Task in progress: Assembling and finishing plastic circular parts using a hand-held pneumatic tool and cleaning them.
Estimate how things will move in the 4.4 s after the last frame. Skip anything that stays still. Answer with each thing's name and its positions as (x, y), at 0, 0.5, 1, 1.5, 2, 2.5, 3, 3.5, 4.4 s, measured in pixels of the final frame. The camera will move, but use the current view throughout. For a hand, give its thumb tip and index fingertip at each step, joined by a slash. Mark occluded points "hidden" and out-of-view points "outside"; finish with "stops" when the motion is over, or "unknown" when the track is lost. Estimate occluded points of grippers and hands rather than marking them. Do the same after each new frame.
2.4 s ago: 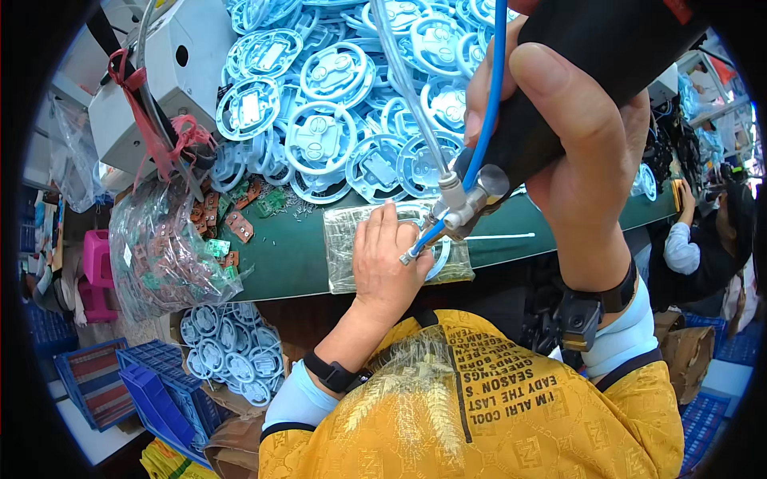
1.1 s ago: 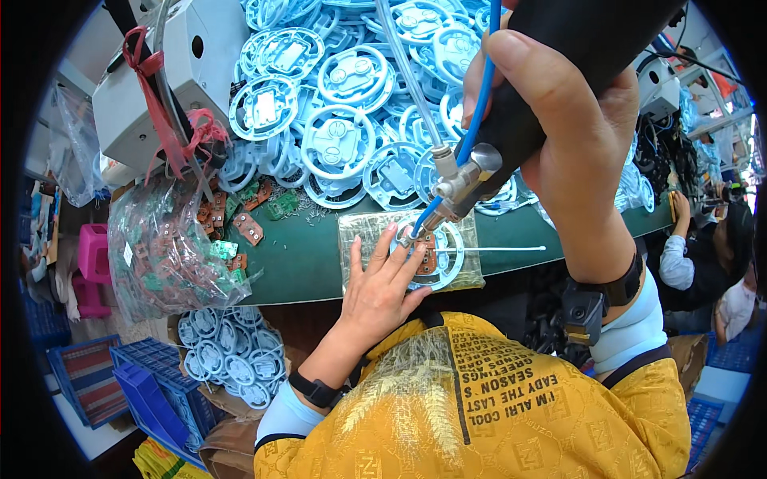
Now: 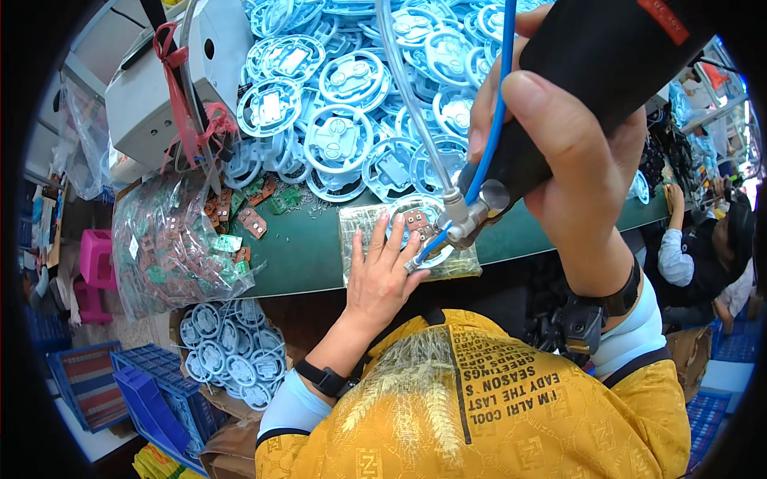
black pneumatic screwdriver: (563, 102) (593, 122) (587, 104) (568, 101) (614, 59) (582, 29) stops
blue round cover with cartoon face: (338, 139) (338, 139) (338, 139) (338, 139) (338, 139) (337, 135) (400, 180) (418, 225) (419, 232)
left hand: (420, 276)/(417, 237) (421, 275)/(419, 237) (426, 274)/(417, 235) (427, 272)/(417, 234) (426, 272)/(415, 237) (324, 164)/(297, 152) (384, 224)/(371, 194) (402, 247)/(397, 232) (397, 245)/(396, 229)
right hand: (510, 74)/(517, 14) (521, 130)/(525, 67) (536, 106)/(526, 37) (524, 94)/(518, 40) (570, 52)/(568, 17) (560, 129)/(597, 88) (411, 240)/(411, 136) (433, 265)/(434, 185) unknown

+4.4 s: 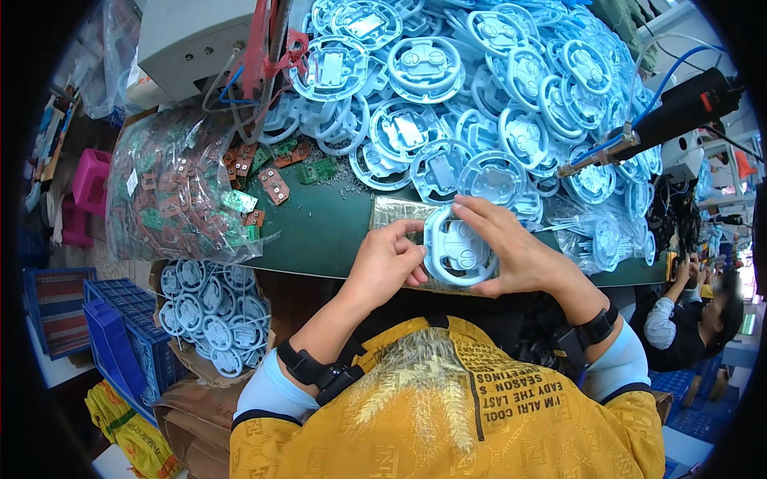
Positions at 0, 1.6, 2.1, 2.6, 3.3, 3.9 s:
black pneumatic screwdriver: (671, 117) (671, 117) (671, 117) (671, 117) (668, 96) (664, 151)
blue round housing with circuit board and rod: (460, 255) (440, 267) hidden hidden (429, 234) (459, 245)
blue round cover with cartoon face: (461, 245) (486, 261) hidden hidden (476, 253) (502, 243)
left hand: (425, 249)/(425, 230) (403, 264)/(405, 240) (389, 248)/(391, 221) (394, 248)/(391, 215) (366, 234)/(382, 220) (393, 258)/(411, 249)

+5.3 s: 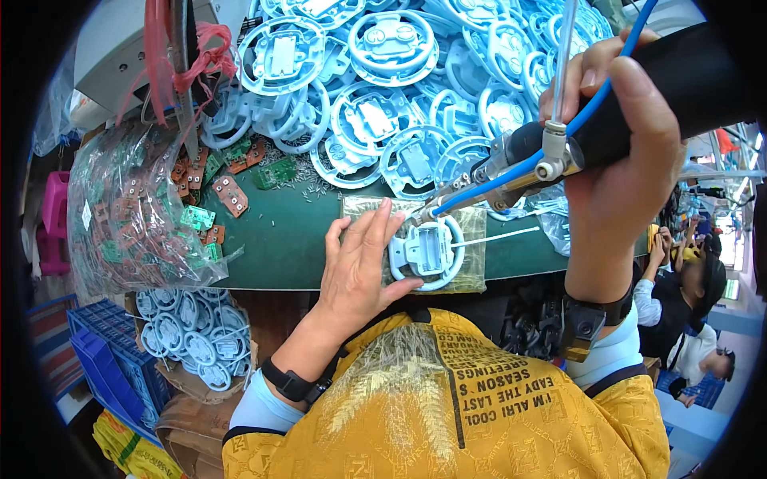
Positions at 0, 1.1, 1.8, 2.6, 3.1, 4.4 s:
black pneumatic screwdriver: (617, 114) (598, 157) (648, 171) (681, 251) (652, 214) (711, 125)
blue round housing with circuit board and rod: hidden (427, 252) (426, 246) (419, 243) (415, 247) (401, 245)
blue round cover with cartoon face: hidden (427, 256) (425, 248) (418, 245) (414, 250) (399, 247)
right hand: (634, 76)/(602, 55) (544, 96)/(550, 72) (635, 103)/(644, 98) (689, 210)/(687, 201) (622, 192)/(639, 173) (698, 155)/(717, 115)

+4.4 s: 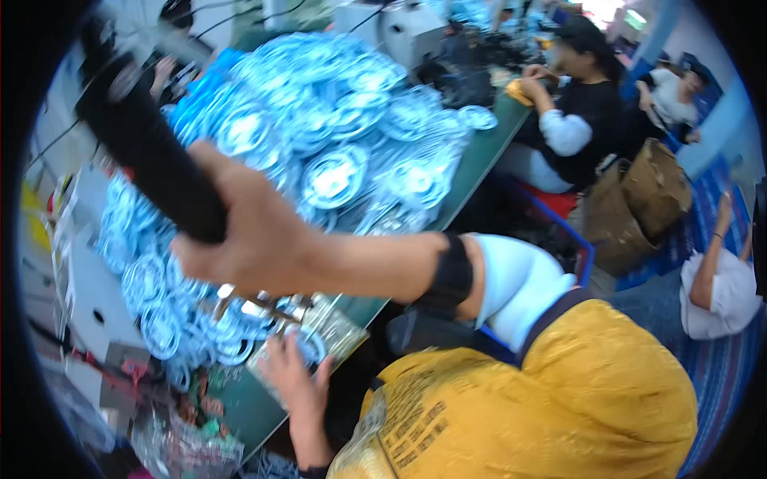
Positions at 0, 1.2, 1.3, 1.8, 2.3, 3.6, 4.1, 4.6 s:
black pneumatic screwdriver: (174, 180) (268, 171) (275, 152) (250, 115) stops
blue round housing with circuit board and rod: (304, 350) (303, 344) (302, 346) (293, 355) (294, 339) (326, 340) outside hidden
blue round cover with cartoon face: (304, 352) (304, 346) (303, 348) (294, 348) (295, 333) (322, 335) outside hidden
left hand: (329, 361)/(293, 333) (333, 359)/(303, 333) (318, 360)/(279, 336) (307, 375)/(268, 352) (312, 359)/(273, 338) (317, 370)/(302, 363) outside (247, 417)/(240, 415)
right hand: (167, 248)/(164, 174) (209, 173)/(217, 128) (224, 157)/(235, 116) (304, 341)/(316, 320) (310, 332)/(325, 328) (331, 327)/(313, 317) (302, 316)/(299, 309) (227, 252)/(200, 248)

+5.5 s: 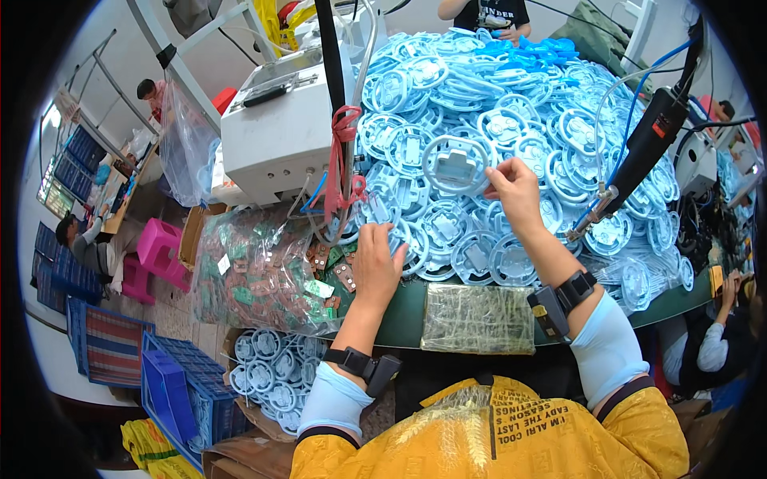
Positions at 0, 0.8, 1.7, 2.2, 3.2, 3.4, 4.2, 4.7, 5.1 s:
blue round housing shell: (455, 165) (488, 313) (485, 318) (487, 321) (471, 312) (469, 306) (458, 300) (485, 313) (485, 319)
small brown circuit board: (346, 277) (349, 278) (444, 320) (486, 320) hidden hidden hidden (486, 315) (485, 318)
thin light blue plastic rod: hidden hidden hidden hidden hidden hidden (559, 280) (554, 311) (546, 318)
left hand: (402, 246)/(390, 226) (347, 282)/(344, 272) (436, 324)/(437, 317) (476, 325)/(483, 315) (464, 321)/(465, 303) (463, 318)/(463, 295) (453, 309)/(450, 282) (483, 344)/(478, 306) (488, 348)/(482, 314)
right hand: (487, 170)/(493, 174) (498, 346)/(493, 335) (507, 346)/(503, 330) (504, 349)/(498, 333) (576, 281)/(579, 278) (571, 270)/(573, 270) (569, 276)/(570, 275) (555, 315)/(555, 309) (557, 323)/(558, 317)

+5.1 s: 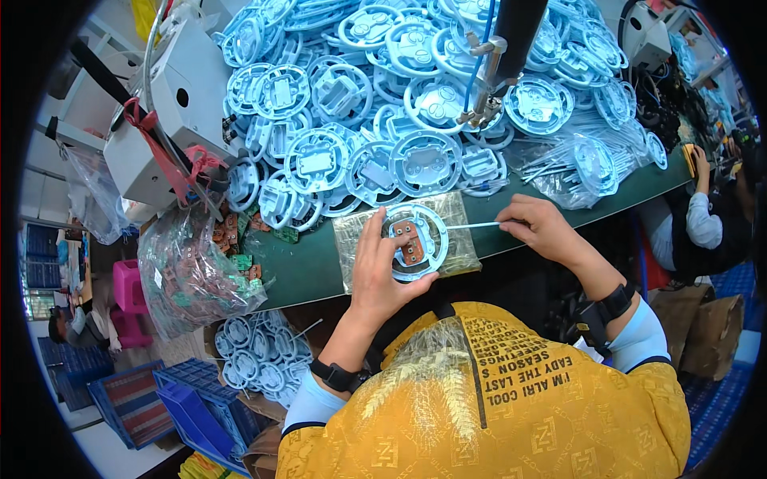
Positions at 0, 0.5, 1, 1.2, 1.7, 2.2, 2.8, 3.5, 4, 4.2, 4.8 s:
black pneumatic screwdriver: (515, 36) (515, 36) (515, 36) (515, 36) (515, 36) (515, 36) (544, 3) outside (577, 38) (498, 84) (439, 144)
right hand: (505, 227)/(504, 219) (488, 228)/(484, 222) (484, 229)/(485, 222) (483, 233)/(485, 226) (487, 230)/(490, 224) (485, 227)/(485, 213) outside outside (546, 10)/outside (494, 10)/outside (375, 9)/outside

